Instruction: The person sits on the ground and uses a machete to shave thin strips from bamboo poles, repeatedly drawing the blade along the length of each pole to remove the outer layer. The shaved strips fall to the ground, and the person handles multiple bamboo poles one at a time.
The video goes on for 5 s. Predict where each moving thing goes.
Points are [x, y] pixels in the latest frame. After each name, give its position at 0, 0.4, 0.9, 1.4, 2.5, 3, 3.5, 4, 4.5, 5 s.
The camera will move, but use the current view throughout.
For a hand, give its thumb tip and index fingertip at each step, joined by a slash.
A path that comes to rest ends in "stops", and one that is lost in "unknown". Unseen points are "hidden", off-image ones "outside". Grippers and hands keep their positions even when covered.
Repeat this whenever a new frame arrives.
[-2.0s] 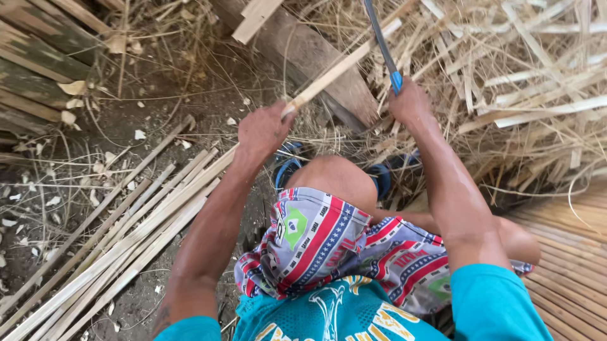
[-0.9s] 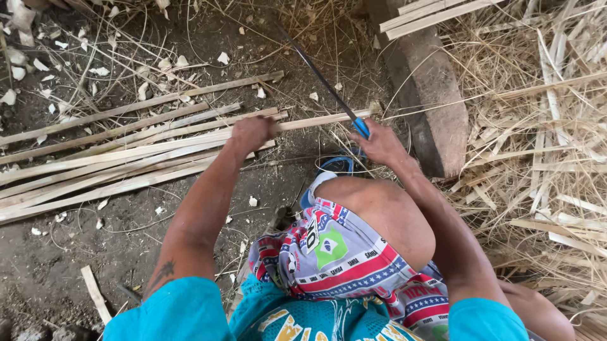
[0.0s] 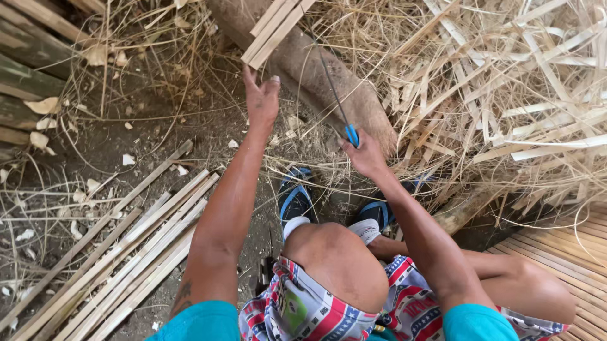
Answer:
machete with blue handle: [338, 102] [348, 86] [390, 104] [406, 119] [408, 116] [390, 125] [373, 108] [351, 108] [327, 118] [315, 142]
long bamboo slat: [283, 32] [304, 25] [339, 47] [371, 72] [354, 109] [364, 97] [351, 94] [331, 123] [345, 120] [343, 130]
left hand: [277, 79]/[246, 64] [274, 56]/[269, 57] [285, 98]/[290, 78] [330, 137]/[313, 128] [309, 172]/[298, 164] [320, 152]/[309, 145] [309, 147]/[291, 147] [315, 155]/[296, 151] [316, 155]/[301, 155] [303, 174]/[290, 173]
right hand: [340, 142]/[351, 143] [348, 135]/[358, 137] [377, 155]/[380, 168] [385, 160]/[385, 166] [388, 157]/[391, 162] [378, 160]/[382, 164] [371, 163]/[381, 165] [368, 166]/[379, 152] [362, 155]/[375, 151] [383, 157]/[390, 154]

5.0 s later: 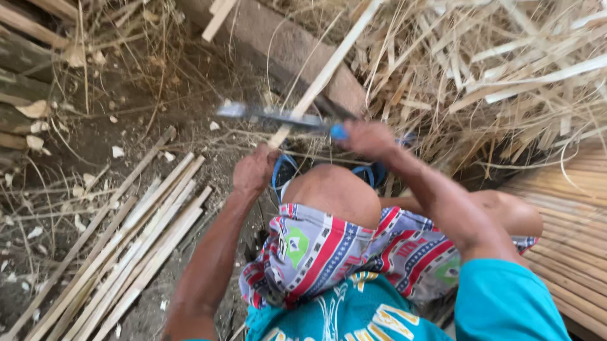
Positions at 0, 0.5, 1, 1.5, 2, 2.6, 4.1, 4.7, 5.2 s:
machete with blue handle: [285, 117] [286, 94] [329, 55] [314, 65] [272, 127] [345, 50] [321, 66] [337, 58] [333, 67]
long bamboo slat: [308, 99] [302, 110] [296, 120] [279, 132] [277, 143] [264, 144] [251, 141] [238, 159] [245, 159]
left hand: [276, 149]/[264, 151] [282, 147]/[269, 144] [289, 145]/[269, 147] [274, 151]/[256, 146] [270, 159]/[254, 154] [264, 160]/[254, 159] [274, 143]/[261, 135] [248, 170]/[240, 162] [296, 125]/[292, 106]
right hand: [352, 121]/[360, 117] [326, 134]/[341, 126] [354, 99]/[368, 100] [350, 105]/[356, 106] [330, 124]/[342, 119] [358, 92]/[374, 91] [341, 97]/[356, 97] [342, 115]/[356, 105] [342, 98]/[364, 85]

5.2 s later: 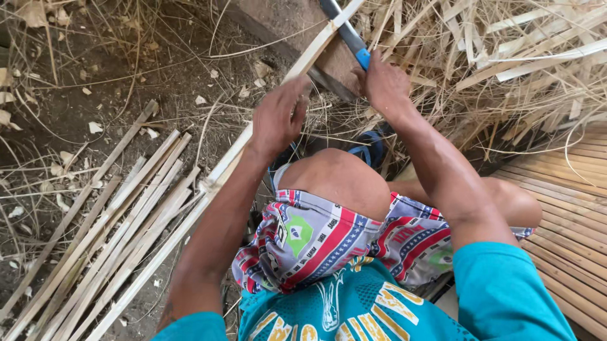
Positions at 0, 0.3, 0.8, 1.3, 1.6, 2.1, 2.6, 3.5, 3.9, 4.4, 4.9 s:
machete with blue handle: [347, 33] [355, 37] [365, 29] [400, 18] [398, 24] [366, 27] [384, 20] [394, 23] [389, 26] [381, 29] [370, 32]
long bamboo slat: [247, 137] [250, 130] [257, 122] [245, 135] [243, 114] [272, 99] [263, 124] [307, 80] [270, 123] [311, 73] [288, 106]
left hand: [304, 101]/[300, 79] [303, 88]/[282, 70] [263, 143]/[247, 136] [248, 160]/[219, 140] [308, 84]/[283, 50] [276, 111]/[260, 103] [264, 141]/[251, 135] [316, 91]/[298, 80] [264, 142]/[248, 130] [303, 75]/[305, 91] [277, 123]/[276, 132]
right hand: [355, 70]/[379, 56] [357, 65]/[371, 69] [364, 57]/[382, 65] [401, 45]/[419, 42] [393, 45]/[412, 49] [380, 61]/[395, 56] [386, 48]/[400, 54] [390, 41]/[403, 53] [394, 49]/[414, 49] [384, 53]/[402, 57] [376, 54]/[385, 64]

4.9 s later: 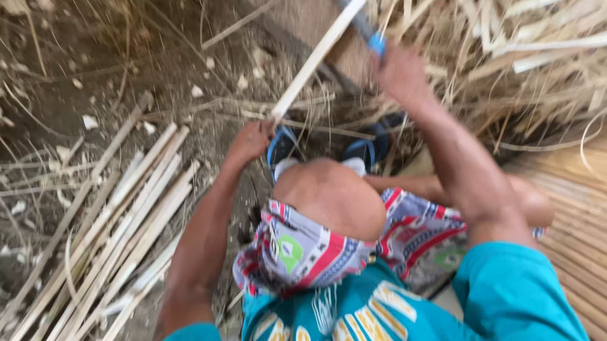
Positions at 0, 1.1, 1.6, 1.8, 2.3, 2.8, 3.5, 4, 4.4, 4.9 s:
machete with blue handle: [365, 27] [411, 12] [370, 23] [404, 11] [373, 25] [415, 16] [386, 16] [335, 34] [296, 76] [371, 23]
long bamboo slat: [283, 106] [258, 132] [307, 73] [272, 110] [303, 75] [307, 103] [310, 80] [291, 107] [288, 107] [297, 84]
left hand: [271, 124]/[272, 133] [249, 151]/[245, 165] [304, 78]/[296, 95] [265, 127]/[261, 139] [289, 79]/[296, 87] [295, 109]/[296, 119] [302, 88]/[302, 94] [278, 122]/[274, 133] [273, 126]/[267, 129] [287, 97]/[289, 103]
right hand: [371, 50]/[381, 60] [406, 31]/[426, 36] [380, 49]/[397, 41] [401, 29]/[423, 32] [382, 51]/[397, 55] [414, 34]/[427, 42] [385, 37]/[402, 44] [368, 77]/[379, 82] [372, 86]/[380, 84] [375, 52]/[391, 54]

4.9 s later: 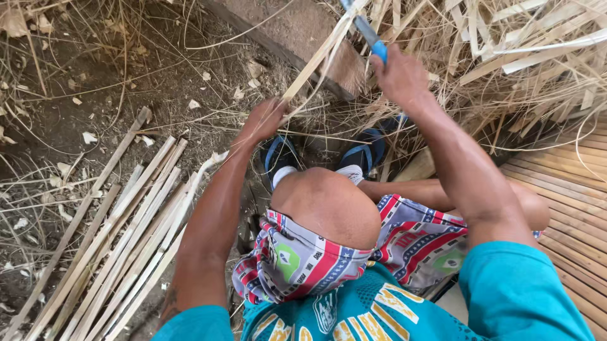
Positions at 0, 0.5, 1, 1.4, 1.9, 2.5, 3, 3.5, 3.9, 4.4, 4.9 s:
machete with blue handle: [366, 30] [373, 27] [391, 23] [371, 33] [371, 33] [390, 18] [382, 30] [367, 20] [316, 29] [383, 25] [425, 13]
long bamboo slat: [294, 90] [282, 115] [290, 93] [279, 101] [282, 96] [275, 112] [283, 102] [259, 105] [275, 110] [275, 94] [256, 80]
left hand: [284, 103]/[287, 109] [260, 132]/[263, 135] [268, 123]/[271, 122] [261, 134]/[261, 133] [276, 127]/[278, 121] [246, 147]/[253, 148] [275, 117]/[279, 115] [252, 130]/[253, 134] [286, 99]/[285, 108] [255, 137]/[258, 137] [229, 103]/[237, 109]
right hand: [370, 59]/[387, 59] [382, 58]/[396, 60] [392, 49]/[409, 56] [392, 34]/[410, 35] [369, 54]/[386, 61] [396, 42]/[419, 41] [381, 52]/[397, 59] [375, 46]/[390, 47] [360, 80]/[372, 81] [387, 63]/[392, 48] [419, 32]/[426, 51]

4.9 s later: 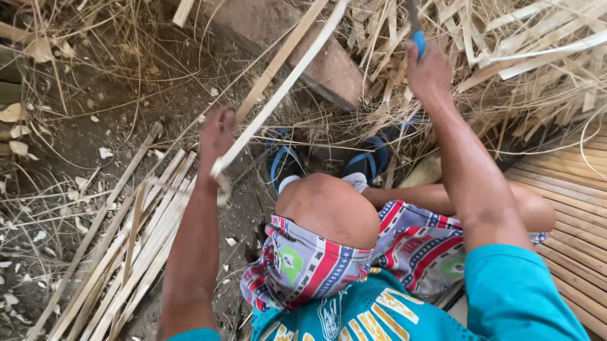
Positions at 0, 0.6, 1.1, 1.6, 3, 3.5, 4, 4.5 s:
machete with blue handle: [414, 24] [383, 58] [364, 84] [366, 82] [383, 80] [363, 93] [380, 77] [405, 84]
long bamboo slat: [256, 93] [232, 132] [222, 149] [222, 149] [256, 137] [251, 211] stops
thin bamboo shaving: hidden hidden [338, 93] [306, 125] [298, 66] [330, 89] [367, 61] [299, 86]
left hand: [231, 115]/[239, 121] [272, 94]/[260, 81] [303, 125]/[305, 123] [287, 130]/[290, 126] [248, 132]/[243, 132] [319, 104]/[315, 108] [334, 91]/[323, 104] [262, 143]/[257, 137]
right hand: [410, 42]/[419, 60] [383, 86]/[385, 100] [379, 128]/[373, 134] [383, 134]/[378, 149] [385, 127]/[373, 138] [376, 131]/[377, 148] [388, 132]/[377, 147] [406, 124]/[389, 139]

